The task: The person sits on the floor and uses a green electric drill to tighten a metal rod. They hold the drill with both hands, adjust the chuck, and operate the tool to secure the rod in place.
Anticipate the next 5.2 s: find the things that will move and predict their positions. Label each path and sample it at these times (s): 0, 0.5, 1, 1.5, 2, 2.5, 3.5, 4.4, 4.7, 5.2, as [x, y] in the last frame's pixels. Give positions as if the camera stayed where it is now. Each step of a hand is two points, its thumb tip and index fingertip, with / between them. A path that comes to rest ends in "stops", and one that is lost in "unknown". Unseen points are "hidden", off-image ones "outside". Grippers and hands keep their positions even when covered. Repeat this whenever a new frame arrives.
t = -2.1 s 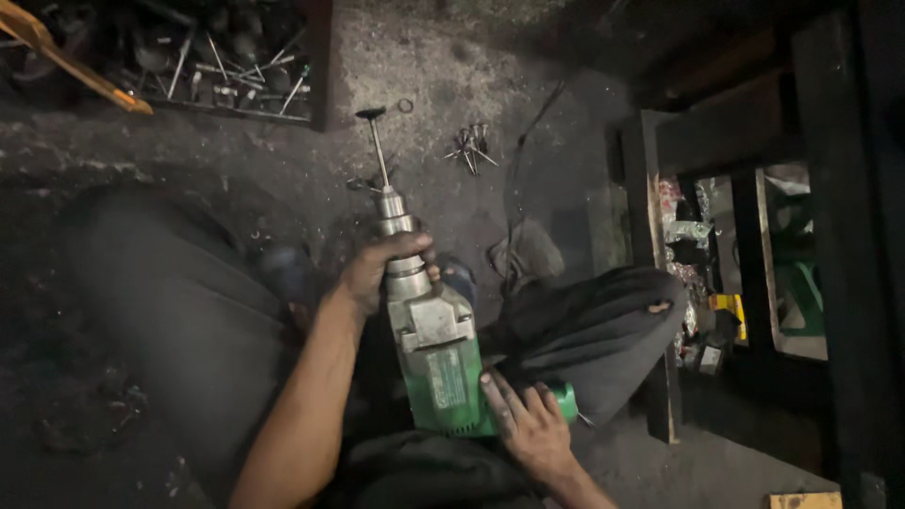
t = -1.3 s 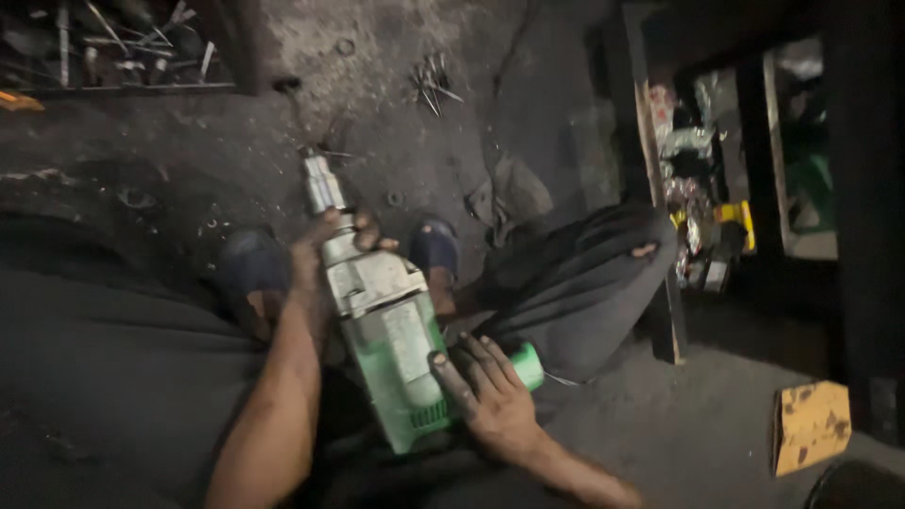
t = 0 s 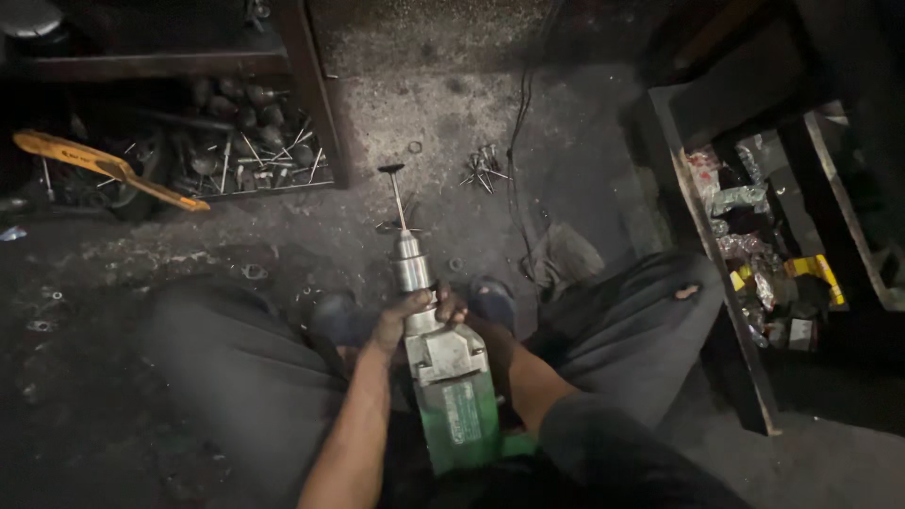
green electric drill: [450, 373] [455, 371] [468, 382] stops
metal valve rod with disc head: [397, 197] [429, 199] [449, 203] [458, 195] [465, 199] [465, 196] [475, 201] stops
left hand: [423, 295]/[442, 295] [446, 286]/[458, 293] [465, 297]/[476, 305] [469, 312]/[485, 303] [474, 313]/[492, 308] stops
right hand: [464, 325]/[450, 328] [439, 305]/[434, 301] [481, 183]/[462, 186] [448, 214]/[453, 200] [452, 214]/[453, 201] [451, 206]/[456, 200] [444, 211]/[449, 201] [461, 213]/[467, 207] [457, 208]/[466, 207] [454, 199]/[463, 198]

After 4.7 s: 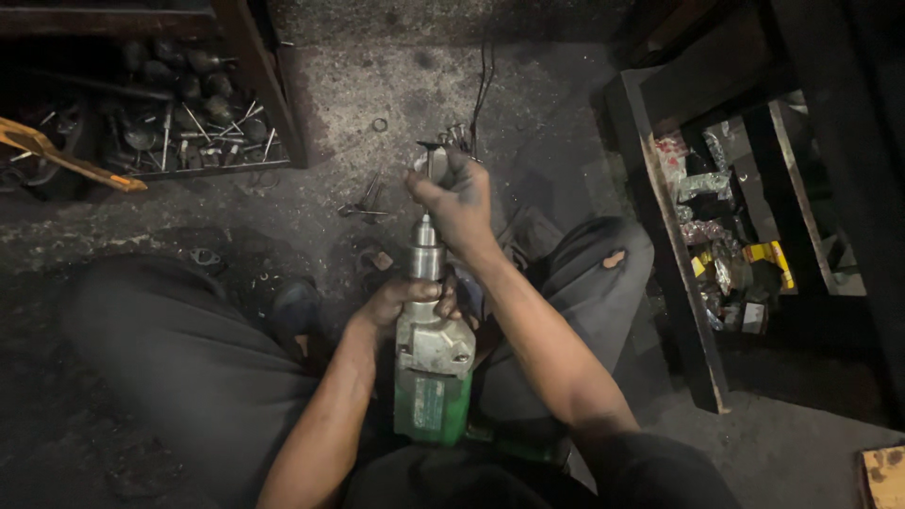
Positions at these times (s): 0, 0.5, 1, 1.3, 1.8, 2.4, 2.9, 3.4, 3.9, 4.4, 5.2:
green electric drill: [434, 362] [431, 362] [433, 357] [434, 365] [431, 363] [400, 370] [396, 344] [418, 364] [432, 366] stops
metal valve rod with disc head: [428, 170] [427, 167] [432, 162] [438, 168] [430, 163] [351, 204] [339, 177] [389, 167] [410, 178] [419, 189] [425, 183]
left hand: [433, 293]/[452, 290] [432, 287]/[448, 287] [433, 291]/[454, 288] [437, 299]/[457, 292] [434, 292]/[451, 290] [388, 354]/[401, 325] [380, 299]/[394, 287] [417, 282]/[428, 273] [433, 288]/[447, 280] [428, 312]/[453, 268] [434, 302]/[452, 291]
right hand: [408, 178]/[417, 176] [405, 168]/[414, 167] [410, 182]/[423, 179] [412, 170]/[425, 169] [418, 165]/[426, 164] [398, 260]/[401, 255] [414, 243]/[417, 241] [427, 122]/[406, 133] [439, 132]/[399, 132] [450, 135]/[408, 119] [443, 142]/[426, 113]

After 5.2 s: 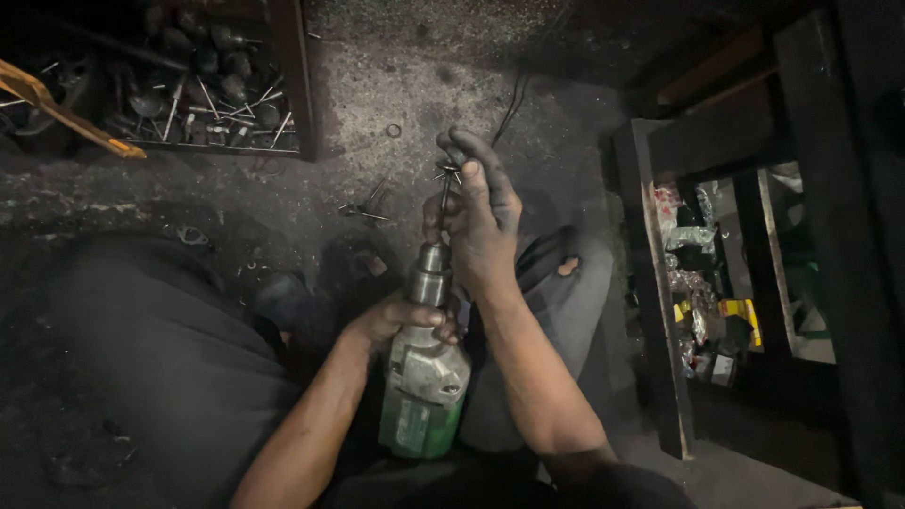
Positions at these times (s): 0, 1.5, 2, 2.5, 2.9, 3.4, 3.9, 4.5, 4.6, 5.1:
green electric drill: [427, 382] [433, 369] [434, 372] [433, 371] [433, 371] [433, 365] stops
metal valve rod with disc head: [444, 201] [435, 191] [432, 192] [427, 191] stops
small dark piece of sandpaper: [455, 167] [464, 173] [461, 174] [456, 173] [451, 178] [453, 174] [452, 175] [446, 172] [441, 173] [439, 175]
left hand: [439, 319]/[456, 310] [424, 310]/[446, 305] [427, 311]/[449, 303] [424, 308]/[445, 302] [424, 307]/[443, 299] [423, 300]/[442, 297] [421, 296]/[440, 294] stops
right hand: [473, 166]/[460, 136] [463, 176]/[448, 175] [462, 174]/[448, 177] [455, 176]/[448, 178] [451, 177]/[447, 180] [450, 174]/[444, 176] [450, 174]/[443, 175] [445, 174]/[433, 179] stops

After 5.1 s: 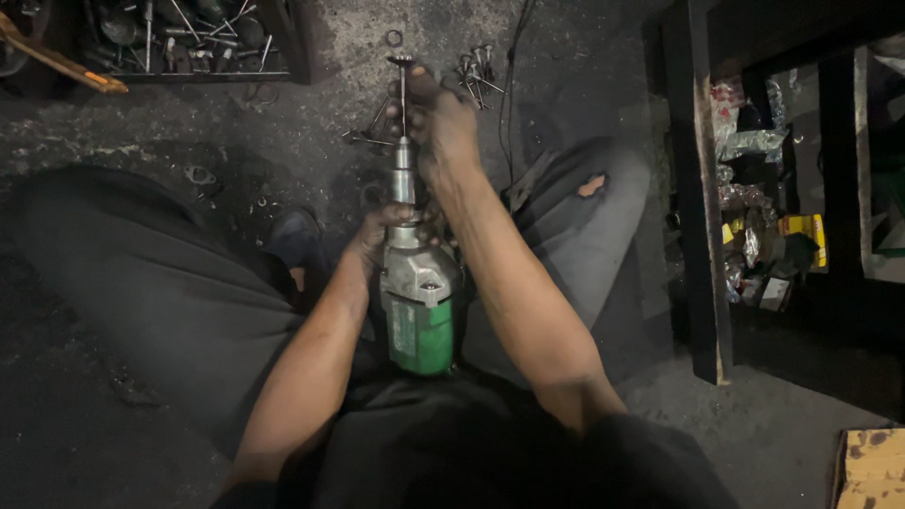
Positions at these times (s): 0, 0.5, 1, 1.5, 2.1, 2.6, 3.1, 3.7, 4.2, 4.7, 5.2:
green electric drill: [419, 290] [417, 288] [418, 299] [395, 371] [323, 428] [351, 404] [348, 407] [345, 403] [339, 405] [344, 404] [353, 401]
metal valve rod with disc head: [403, 96] [417, 95] [412, 98] [405, 190] [366, 282] [385, 294] [387, 300] [378, 291] [373, 294] [368, 294] [379, 289]
small dark piece of sandpaper: [420, 73] [440, 77] [456, 72] [407, 61] hidden hidden hidden hidden hidden hidden hidden
left hand: [408, 214]/[427, 212] [418, 213]/[438, 214] [418, 225]/[441, 226] [404, 341]/[425, 309] [336, 423]/[376, 368] [364, 406]/[388, 370] [363, 409]/[393, 364] [352, 407]/[384, 367] [351, 409]/[371, 375] [347, 414]/[393, 362] [355, 411]/[388, 365]
right hand: [420, 78]/[411, 76] [442, 82]/[427, 74] [463, 65]/[453, 63] [405, 55]/[389, 22] [195, 309]/[122, 175] [160, 313]/[101, 245] [143, 284]/[94, 260] [114, 274]/[109, 286] [120, 277]/[119, 279] [177, 269]/[180, 275] [137, 302]/[167, 277]

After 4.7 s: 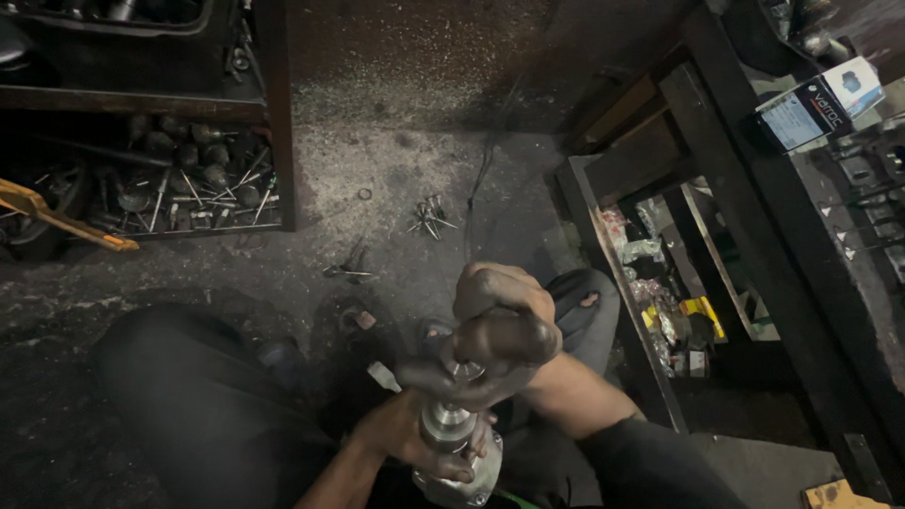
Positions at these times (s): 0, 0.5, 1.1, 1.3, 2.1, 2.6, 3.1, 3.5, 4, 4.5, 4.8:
metal valve rod with disc head: [460, 378] [464, 373] [455, 364] [459, 368] [453, 354] [458, 364] [464, 375] [469, 385] [458, 371] stops
left hand: [465, 477]/[488, 427] [466, 477]/[483, 432] [463, 472]/[469, 436] [464, 478]/[470, 441] [464, 461]/[472, 428] [466, 448]/[473, 419] [465, 450]/[475, 419] [464, 484]/[493, 427] [461, 475]/[471, 442] [463, 475]/[482, 431] [464, 477]/[482, 432]
right hand: [427, 347]/[463, 340] [410, 369]/[462, 340] [398, 353]/[441, 329] [397, 360]/[438, 332] [403, 340]/[435, 324] [417, 337]/[435, 316] [401, 337]/[435, 318] [406, 381]/[441, 349] [422, 357]/[456, 336] [405, 357]/[448, 336] [404, 356]/[466, 322]

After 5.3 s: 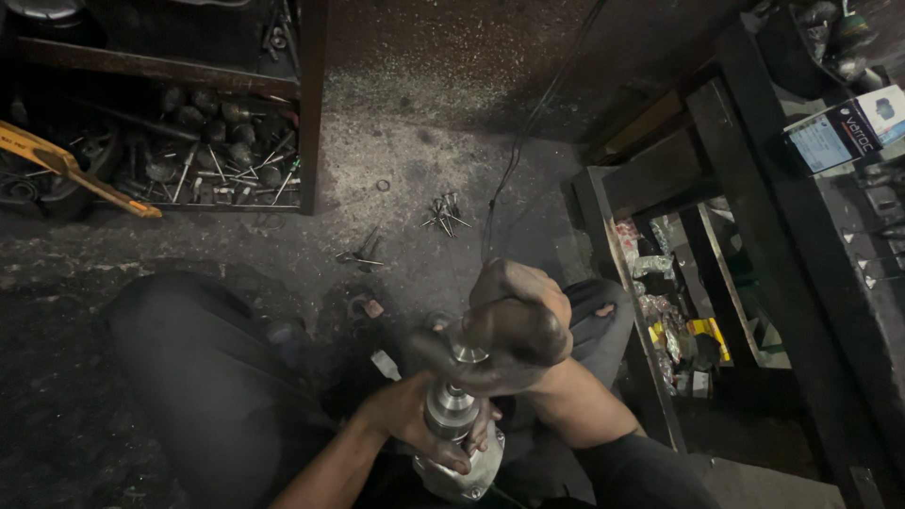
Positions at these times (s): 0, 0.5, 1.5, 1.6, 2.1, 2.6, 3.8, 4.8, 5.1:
green electric drill: [460, 458] [460, 459] [460, 461] [459, 460] [459, 465] [460, 460] [442, 385] [443, 376] [448, 377]
metal valve rod with disc head: [464, 362] [462, 361] [470, 357] [471, 360] [469, 366] [457, 354] [432, 232] [431, 233] [446, 231]
left hand: [464, 472]/[473, 435] [463, 471]/[472, 435] [464, 474]/[473, 436] [464, 474]/[474, 436] [465, 475]/[475, 441] [461, 468]/[494, 414] [437, 321]/[447, 320] [448, 303]/[452, 309] [458, 309]/[459, 314]
right hand: [427, 334]/[472, 319] [419, 337]/[467, 321] [413, 336]/[486, 265] [415, 341]/[476, 275] [416, 348]/[461, 319] [470, 335]/[495, 314] [428, 220]/[425, 217] [447, 215]/[424, 230] [422, 219]/[431, 225]

